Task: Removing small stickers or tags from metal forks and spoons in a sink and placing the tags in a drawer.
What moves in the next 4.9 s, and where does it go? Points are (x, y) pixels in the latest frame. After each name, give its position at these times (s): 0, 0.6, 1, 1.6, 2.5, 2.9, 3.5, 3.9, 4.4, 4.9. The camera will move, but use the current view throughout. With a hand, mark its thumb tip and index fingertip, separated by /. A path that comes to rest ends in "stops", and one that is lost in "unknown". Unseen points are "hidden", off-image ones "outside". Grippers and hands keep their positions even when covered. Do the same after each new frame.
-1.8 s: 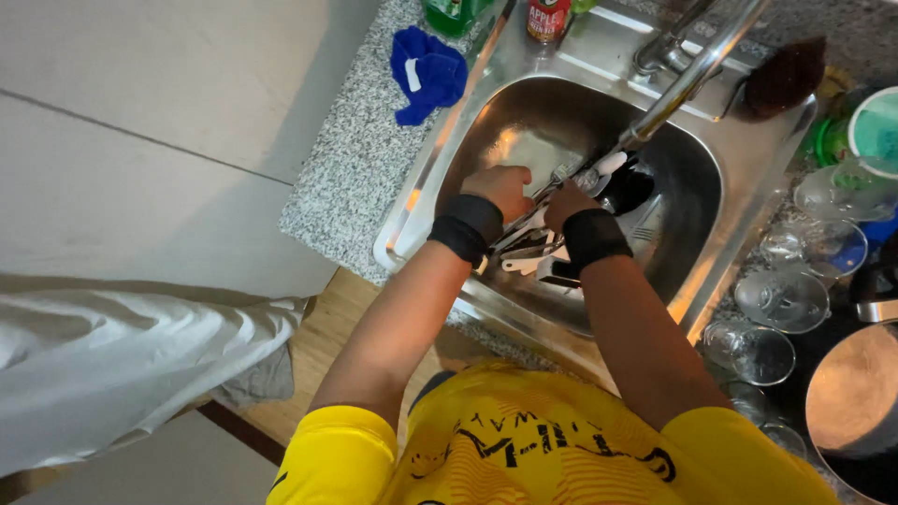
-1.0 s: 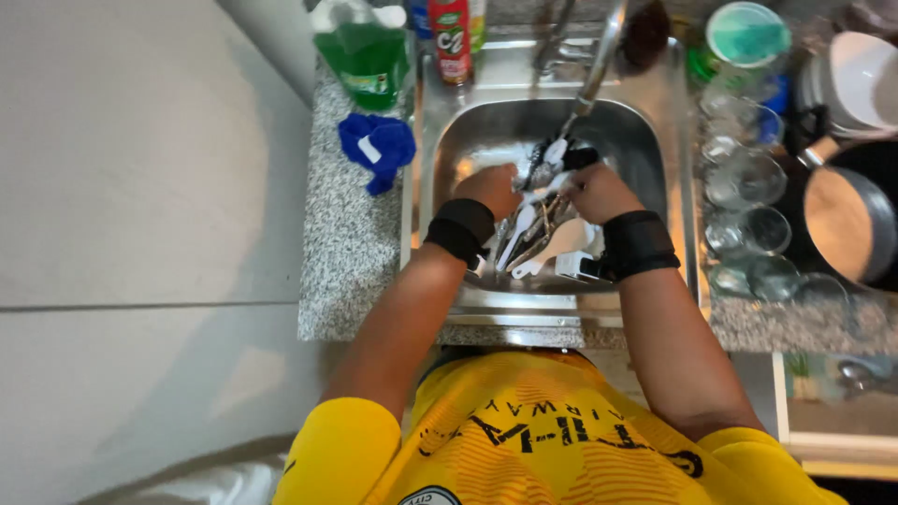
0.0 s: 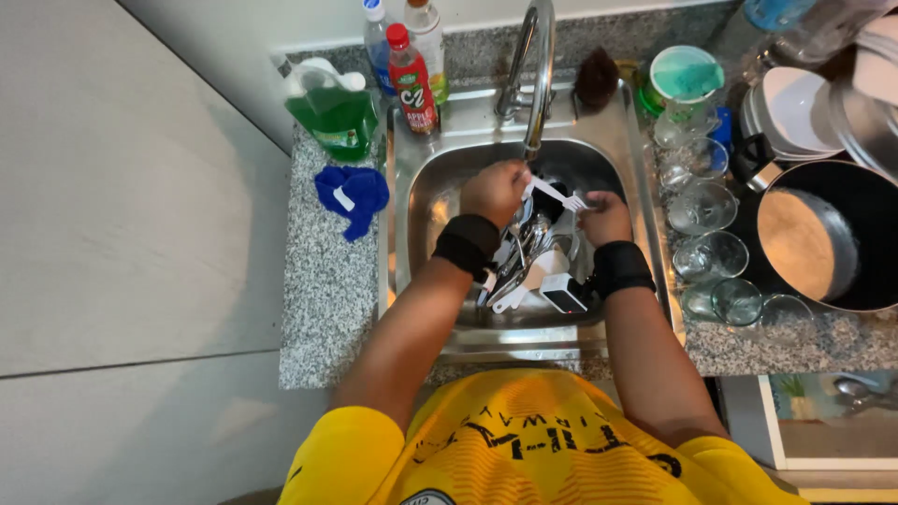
white plastic fork: (556, 194) (504, 175) (499, 167) (511, 195) (480, 195) (538, 225) (639, 287) (787, 339) (896, 397) outside
left hand: (528, 175)/(523, 171) (501, 170)/(496, 163) (506, 183)/(501, 179) (509, 192)/(501, 190) (488, 194)/(481, 198) (521, 245)/(518, 245) (700, 349)/(689, 318) outside outside outside
right hand: (582, 208)/(589, 197) (518, 203)/(516, 207) (518, 194)/(516, 193) (510, 213)/(513, 211) (500, 202)/(503, 205) (564, 205)/(566, 202) (719, 342)/(715, 328) outside outside outside

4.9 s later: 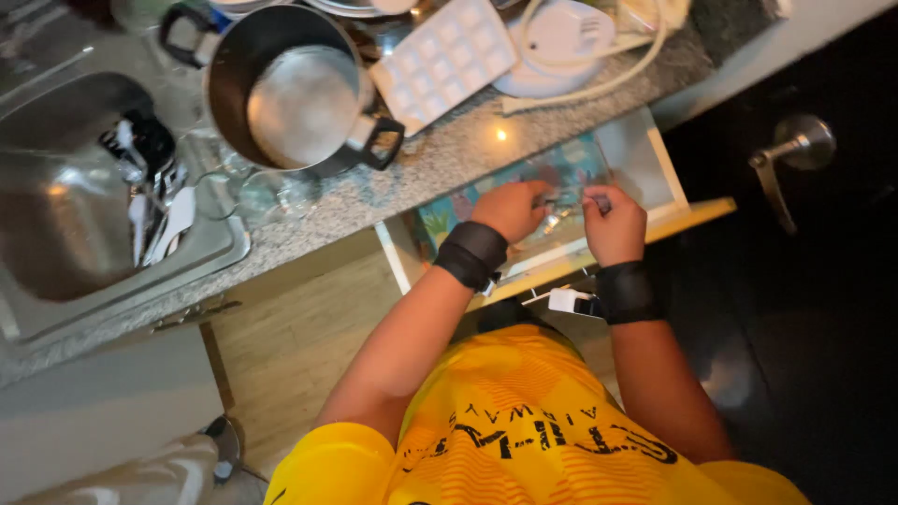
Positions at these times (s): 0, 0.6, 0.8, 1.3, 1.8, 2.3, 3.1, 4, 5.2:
white plastic fork: (573, 193) (595, 172) (595, 172) (595, 172) (595, 172) (595, 172) (595, 172) (595, 172) hidden
metal fork: hidden hidden hidden hidden hidden hidden (48, 175) outside outside
bunch of metal and black utensils: (152, 182) (152, 182) (152, 182) (152, 182) (113, 174) (144, 194) (128, 188) stops
left hand: (546, 210)/(548, 191) (315, 310)/(306, 290) (193, 372)/(183, 359) (67, 419)/(57, 407) outside (9, 191)/(9, 182) outside outside outside
right hand: (585, 199)/(588, 193) (339, 282)/(325, 273) (216, 344)/(201, 337) (96, 389)/(82, 388) (63, 183)/(67, 173) (186, 209)/(197, 209) (90, 192)/(99, 190) outside (47, 94)/(57, 91)

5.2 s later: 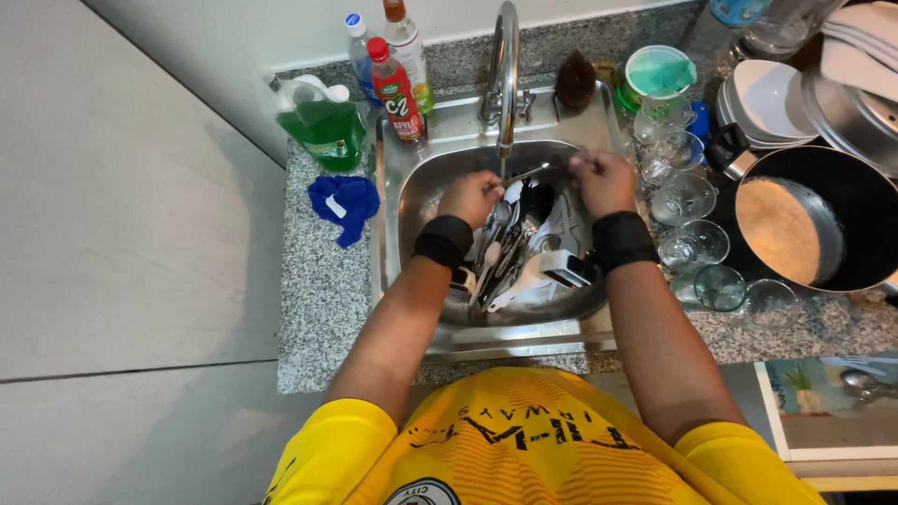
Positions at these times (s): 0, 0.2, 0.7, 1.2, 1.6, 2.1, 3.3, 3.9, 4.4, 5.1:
metal fork: (521, 175) (506, 182) (501, 174) (489, 169) (480, 186) (483, 217) outside outside outside outside
left hand: (503, 192)/(496, 187) (502, 178)/(495, 173) (498, 172)/(490, 167) (492, 176)/(488, 163) (479, 192)/(475, 182) (483, 208)/(478, 206) outside outside outside outside
right hand: (574, 162)/(576, 161) (576, 194)/(582, 190) (514, 184)/(512, 176) (492, 180)/(494, 174) (484, 199)/(485, 192) (532, 181)/(547, 183) outside outside outside outside

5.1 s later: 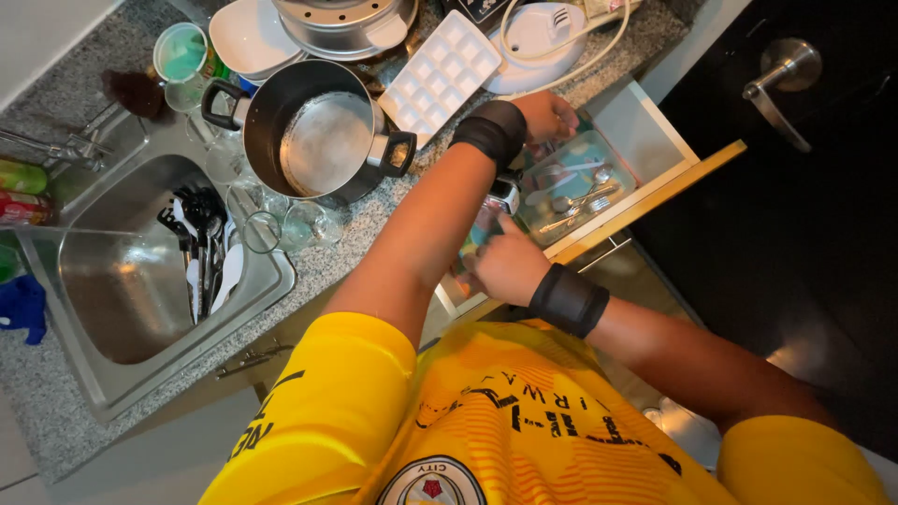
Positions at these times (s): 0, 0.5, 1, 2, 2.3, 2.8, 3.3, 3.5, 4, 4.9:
bunch of metal and black utensils: (202, 244) (202, 244) (202, 244) (202, 244) (202, 244) (202, 244) (202, 244) (202, 244) (202, 244) (169, 229)
left hand: (570, 135)/(572, 128) (561, 122)/(563, 121) (549, 129)/(545, 128) (511, 151)/(514, 149) (436, 174)/(441, 164) (205, 277)/(210, 265) (87, 286)/(93, 280) (81, 271)/(82, 261) (99, 246)/(110, 246) (97, 245)/(102, 236)
right hand: (473, 284)/(478, 274) (523, 235)/(537, 229) (523, 257)/(523, 258) (500, 178)/(506, 167) (424, 193)/(433, 184) (208, 282)/(216, 274) (114, 288)/(116, 278) (113, 257)/(123, 254) (205, 251)/(211, 248) (188, 240)/(201, 229)

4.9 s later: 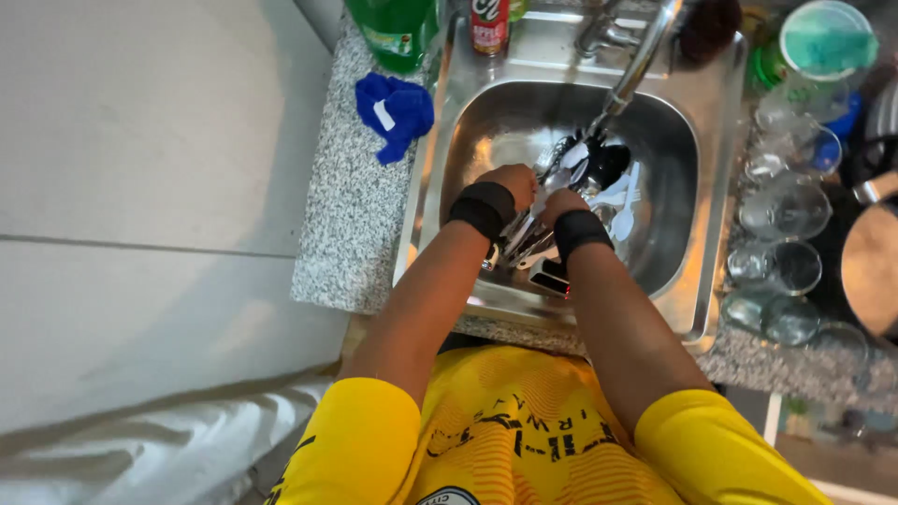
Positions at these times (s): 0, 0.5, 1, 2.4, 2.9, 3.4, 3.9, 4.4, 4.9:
white plastic spoon: (572, 157) (572, 157) (544, 164) (545, 154) (551, 188) (600, 310) (881, 503) outside outside
bunch of metal and black utensils: (544, 199) (541, 206) (584, 212) stops
left hand: (528, 199)/(532, 189) (529, 211)/(523, 202) (531, 164)/(529, 143) (544, 166)/(540, 155) (544, 197)/(542, 187) (589, 297)/(591, 289) (843, 464)/(848, 451) outside outside
right hand: (543, 219)/(555, 214) (530, 215)/(542, 210) (540, 189)/(533, 179) (553, 174)/(553, 149) (563, 190)/(564, 164) (603, 297)/(606, 288) (842, 456)/(841, 441) outside outside

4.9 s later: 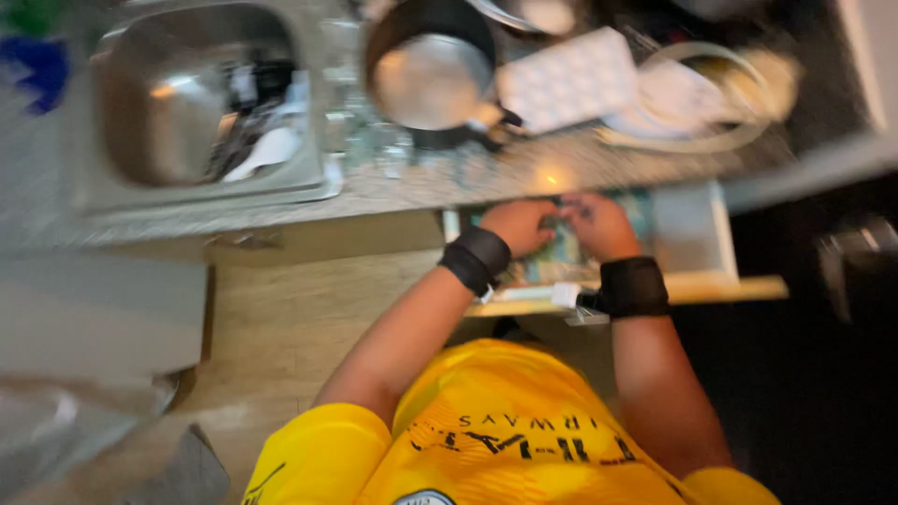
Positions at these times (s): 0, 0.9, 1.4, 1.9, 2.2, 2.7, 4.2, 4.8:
white plastic spoon: (492, 232) (365, 238) hidden hidden hidden hidden hidden hidden
white plastic spoon: hidden hidden (156, 60) (211, 90) (197, 71) (63, 11) (23, 13) (127, 139)
bunch of metal and black utensils: (247, 115) (247, 115) (208, 105) (215, 128) (214, 123) (217, 111) stops
left hand: (553, 236)/(557, 216) (138, 234)/(123, 209) (61, 127)/(58, 112) (71, 82)/(69, 69) (76, 83)/(77, 71) (57, 23)/outside outside/(7, 13) (105, 153)/(109, 145)
right hand: (570, 211)/(569, 195) (156, 221)/(142, 205) (171, 69)/(178, 64) (216, 88)/(215, 85) (197, 71)/(203, 75) (86, 35)/(73, 18) (61, 49)/(47, 13) (162, 155)/(149, 128)

